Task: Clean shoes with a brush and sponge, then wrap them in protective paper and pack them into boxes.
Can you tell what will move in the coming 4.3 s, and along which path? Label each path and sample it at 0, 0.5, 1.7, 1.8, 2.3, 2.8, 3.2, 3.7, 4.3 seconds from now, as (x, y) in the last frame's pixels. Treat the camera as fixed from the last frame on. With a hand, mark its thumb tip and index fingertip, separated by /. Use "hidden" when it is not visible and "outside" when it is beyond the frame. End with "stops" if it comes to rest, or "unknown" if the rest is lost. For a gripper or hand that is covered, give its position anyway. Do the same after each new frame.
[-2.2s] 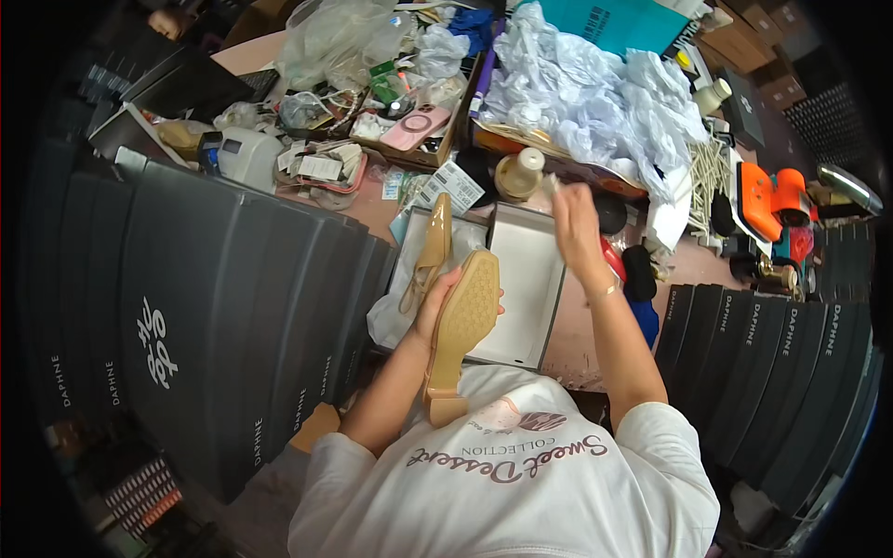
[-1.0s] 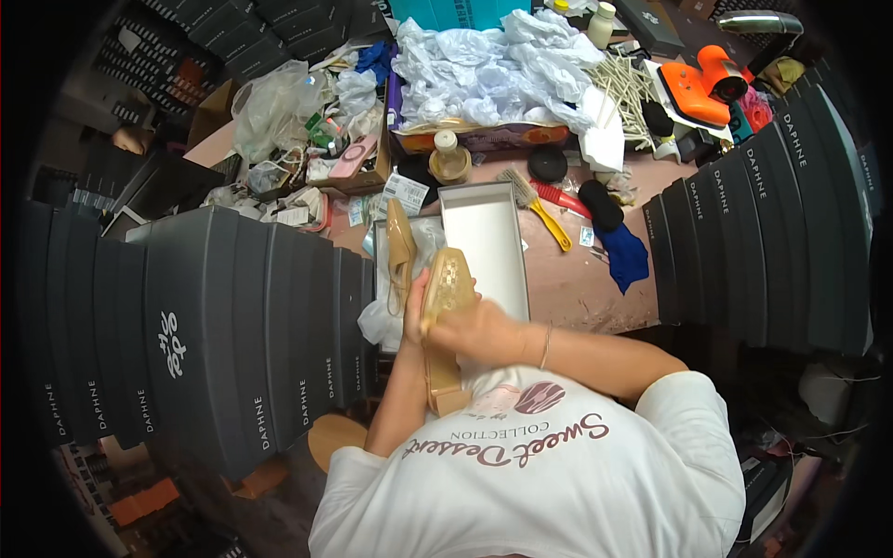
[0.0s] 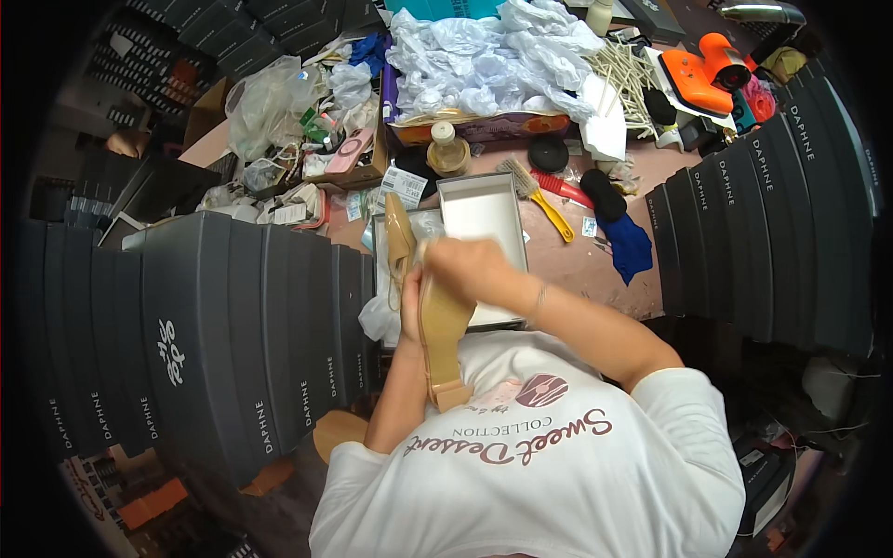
beige slingback heeled shoe: (444, 321) (436, 315) (429, 258) (428, 252) (424, 244) (441, 255) (442, 257) (436, 256) (461, 277)
small yellow and white sponge: (423, 254) (420, 287) (480, 165) (466, 135) (450, 129) (557, 192) (541, 197) (462, 126) (464, 232)
clear plastic bottle with white cap: (446, 146) (446, 146) (446, 146) (446, 146) (443, 149) (516, 153) (514, 150) (446, 148) (446, 144)
left hand: (419, 263)/(460, 253) (409, 257)/(440, 247) (400, 224)/(433, 213) (397, 221)/(431, 205) (403, 219)/(447, 200) (419, 217)/(463, 205) (422, 216)/(463, 208) (420, 220)/(459, 211) (437, 230)/(471, 220)
right hand: (436, 299)/(437, 292) (447, 311)/(434, 302) (482, 160)/(472, 160) (471, 143)/(464, 128) (454, 148)/(440, 123) (562, 169)/(555, 170) (545, 173)/(534, 173) (464, 143)/(453, 118) (473, 237)/(478, 234)

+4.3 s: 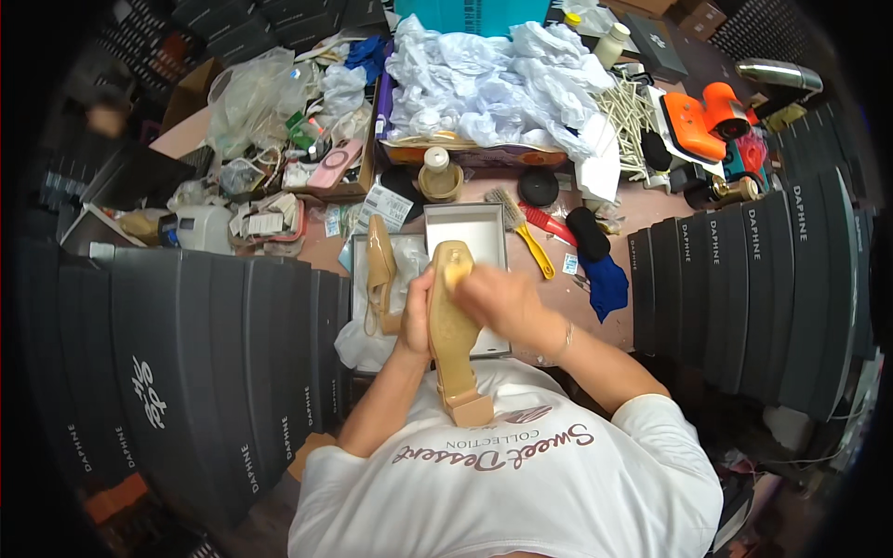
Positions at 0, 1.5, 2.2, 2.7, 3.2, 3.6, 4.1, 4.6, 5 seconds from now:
beige slingback heeled shoe: (455, 329) (470, 247) (463, 251) stops
beige slingback heeled shoe: (380, 271) (378, 266) (451, 347) (449, 356) (444, 349) (449, 349) (427, 343) (423, 356) (448, 352)
small yellow and white sponge: (456, 275) (496, 253) (454, 225) (449, 272) (457, 286) (453, 367) (416, 343) (429, 348) (438, 294)
left hand: (426, 267)/(462, 259) (393, 275)/(370, 257) (422, 293)/(479, 295) (420, 303)/(463, 299) (406, 302)/(452, 298) (414, 302)/(464, 299) (391, 295)/(438, 288) (382, 306)/(427, 294) (413, 296)/(457, 298)
right hand: (465, 280)/(471, 279) (509, 237)/(501, 243) (455, 234)/(458, 236) (450, 330)/(460, 326) (461, 358)/(463, 353) (462, 367)/(471, 363) (430, 364)/(433, 353) (446, 366)/(443, 360) (447, 321)/(453, 316)

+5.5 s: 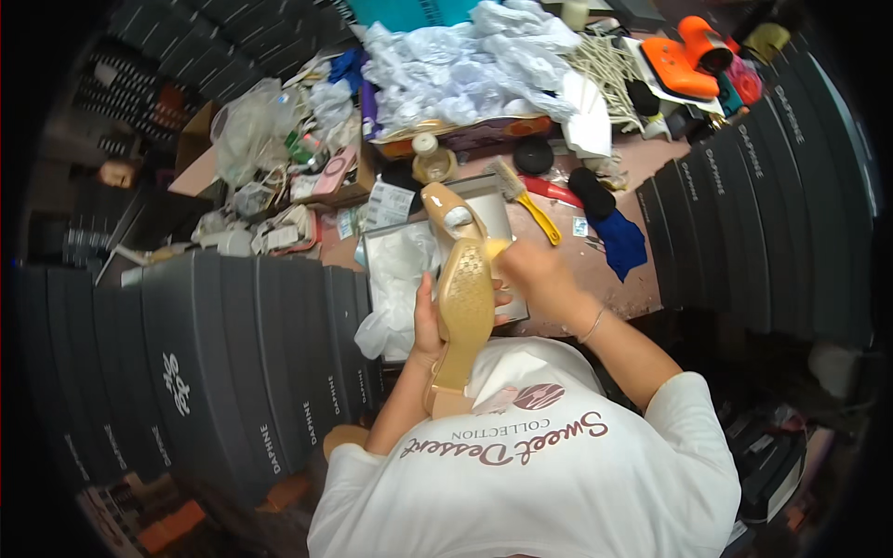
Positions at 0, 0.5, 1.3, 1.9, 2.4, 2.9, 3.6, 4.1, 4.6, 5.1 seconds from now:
beige slingback heeled shoe: (462, 321) (437, 287) (421, 296) (429, 298) (490, 278) (546, 269) (535, 363) (579, 346) (621, 367) (621, 365)
small yellow and white sponge: (495, 248) (531, 233) stops
white translucent shoe bag: (399, 265) (399, 265) (399, 265) (399, 265) (399, 265) (412, 254) (482, 211) (579, 328) (629, 347) (645, 379)
left hand: (420, 274)/(472, 263) (425, 263)/(380, 235) (356, 299)/(378, 281) (363, 299)/(390, 278) (420, 278)/(408, 264) (396, 226)/(391, 228) (454, 219)/(452, 219) (502, 308)/(511, 294) (602, 359)/(616, 346) (594, 445)/(630, 443)
right hand: (499, 285)/(503, 270) (453, 314)/(447, 287) (473, 315)/(455, 284) (488, 325)/(469, 279) (524, 328)/(508, 294) (586, 310)/(554, 287) (557, 416)/(541, 374) (584, 343)/(573, 323) (636, 370)/(614, 355) (641, 353)/(630, 331)

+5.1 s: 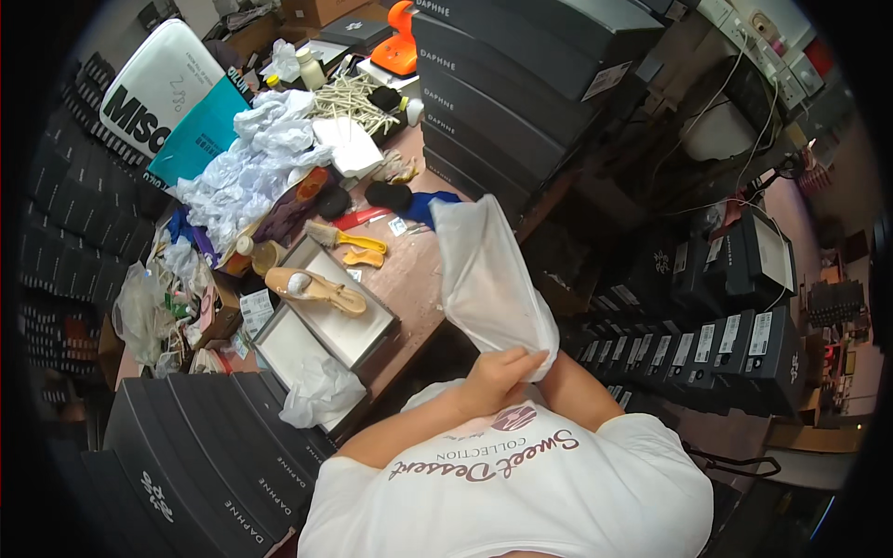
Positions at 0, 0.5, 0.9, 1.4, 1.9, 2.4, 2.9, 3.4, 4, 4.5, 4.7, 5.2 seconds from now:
beige slingback heeled shoe: (495, 296) (423, 340) (402, 341) (382, 358) (355, 360) (367, 354) (379, 331) (379, 311) (404, 313) (450, 382) (431, 377) (353, 367)
white translucent shoe bag: (491, 283) (422, 341) (394, 342) (333, 335) (322, 324) (324, 313) (338, 301) (331, 309) (345, 302) (388, 425) (386, 428) (322, 415)
left hand: (513, 371)/(536, 343) (351, 322)/(364, 311) (361, 341)/(363, 334) (356, 383)/(330, 344) (382, 398)/(343, 357) (388, 389)/(347, 351) (370, 361)/(369, 342) (342, 331)/(342, 324) (358, 323)/(356, 313) (444, 384)/(437, 298) (431, 376)/(438, 316) (370, 366)/(372, 320)
right hand: (501, 274)/(482, 266) (426, 357)/(419, 304) (410, 349)/(405, 332) (382, 334)/(372, 345) (369, 338)/(358, 353) (380, 341)/(367, 343) (390, 317)/(379, 319) (396, 291)/(373, 305) (416, 288)/(389, 303) (431, 347)/(429, 378) (424, 361)/(419, 376) (374, 264)/(370, 255)

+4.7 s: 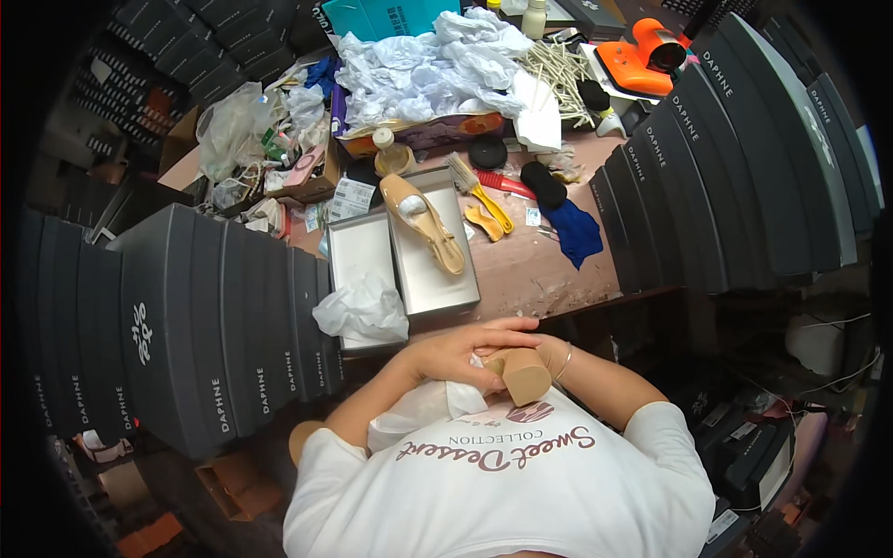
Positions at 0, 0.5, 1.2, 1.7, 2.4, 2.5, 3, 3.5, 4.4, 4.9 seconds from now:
beige slingback heeled shoe: (488, 382) (419, 319) (451, 331) (458, 333) (445, 308) (432, 306) (430, 281) (429, 224) (475, 229) (470, 207)
small yellow and white sponge: (483, 222) (475, 212) (481, 295) (505, 261) (493, 236) stops
white translucent shoe bag: (423, 407) (368, 355) (406, 365) (409, 361) (394, 347) (402, 307) (400, 254) (404, 212) (473, 223) (472, 207)
left hand: (494, 388)/(536, 338) (442, 337)/(471, 297) (470, 342)/(494, 318) (472, 343)/(501, 318) (469, 312)/(489, 285) (484, 307)/(499, 289) (422, 305)/(384, 273) (445, 268)/(440, 253) (479, 323)/(504, 290) (483, 335)/(503, 294)
right hand: (489, 362)/(473, 369) (487, 229)/(488, 218) (485, 320)/(493, 311) (505, 282)/(509, 273) (494, 252)/(485, 242) (495, 246)/(461, 274) (483, 282)/(454, 275) (452, 291)/(449, 254) (486, 222)/(458, 211) (487, 203)/(457, 189)

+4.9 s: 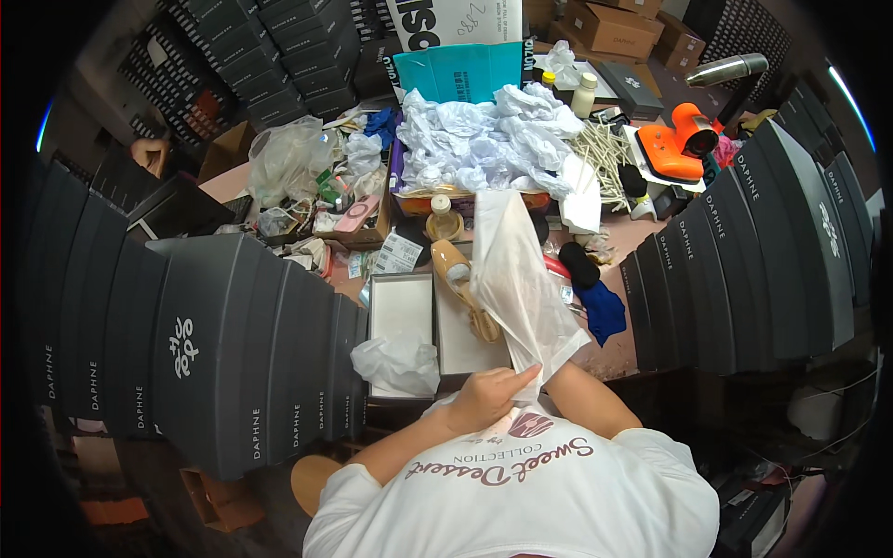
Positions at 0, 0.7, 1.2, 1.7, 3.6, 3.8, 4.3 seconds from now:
beige slingback heeled shoe: (462, 286) (464, 288) (465, 289) (368, 307) (451, 304) (443, 308) (427, 317)
beige slingback heeled shoe: (522, 290) (476, 269) (568, 294) (458, 315) (467, 293) stops
small yellow and white sponge: (529, 312) (529, 312) (529, 312) (529, 312) (520, 305) (530, 303) (503, 359)
white translucent shoe bag: (523, 290) (476, 259) (567, 290) (456, 322) (466, 289) stops
left hand: (513, 403)/(538, 369) (458, 339)/(429, 296) (479, 305)/(463, 288) (389, 328)/(375, 308) (455, 318)/(460, 308) (457, 322)/(456, 314) (443, 324)/(443, 321)
right hand: (536, 288)/(510, 271) (512, 308)/(503, 291) (569, 310)/(563, 298) (459, 341)/(471, 295) (527, 319)/(529, 311) (532, 310)/(531, 304) (507, 371)/(513, 367)

